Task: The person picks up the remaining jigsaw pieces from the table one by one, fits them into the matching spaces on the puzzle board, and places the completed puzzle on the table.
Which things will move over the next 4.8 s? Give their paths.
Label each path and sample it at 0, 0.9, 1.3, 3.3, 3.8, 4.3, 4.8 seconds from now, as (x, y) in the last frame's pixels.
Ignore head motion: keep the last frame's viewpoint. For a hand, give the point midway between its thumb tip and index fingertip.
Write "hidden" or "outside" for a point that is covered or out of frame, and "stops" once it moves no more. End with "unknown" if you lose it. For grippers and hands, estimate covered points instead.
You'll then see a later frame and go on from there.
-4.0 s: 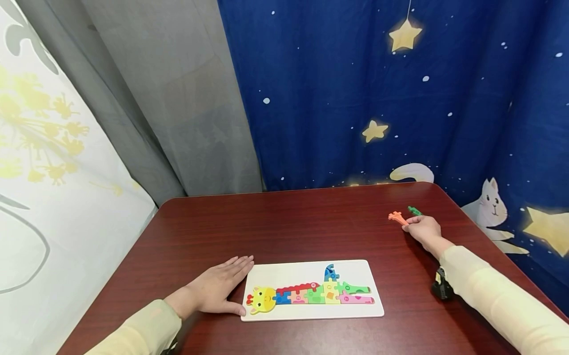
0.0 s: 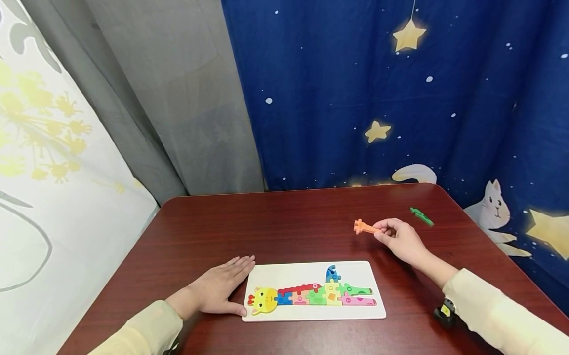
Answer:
orange giraffe leg puzzle piece: (366, 228) (358, 249) (355, 256) (352, 273) stops
right hand: (371, 232) (362, 252) (359, 259) (355, 275) (355, 276) unknown

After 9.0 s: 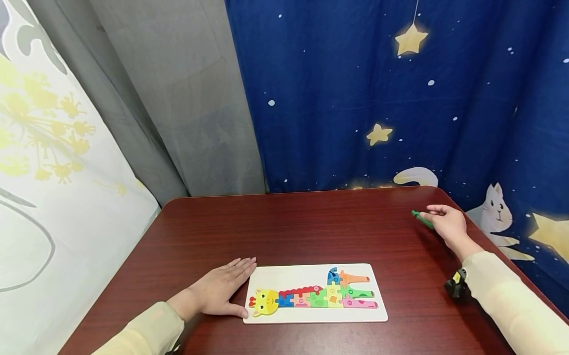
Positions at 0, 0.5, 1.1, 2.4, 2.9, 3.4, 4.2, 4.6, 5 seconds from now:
dark green giraffe leg puzzle piece: (422, 219) (422, 219) (423, 219) (424, 220) (423, 220) (421, 219) (414, 214) (408, 214) (401, 213)
right hand: (420, 210) (427, 216) (426, 223) (426, 227) (426, 228) (426, 226) (418, 219) (411, 219) (404, 218)

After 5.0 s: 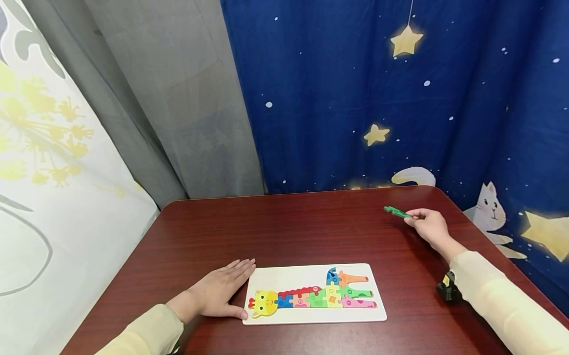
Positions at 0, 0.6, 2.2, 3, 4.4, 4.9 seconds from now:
dark green giraffe leg puzzle piece: (398, 213) (382, 217) (351, 240) (349, 252) (346, 262) (346, 264)
right hand: (402, 218) (387, 222) (356, 242) (352, 254) (349, 263) (349, 265)

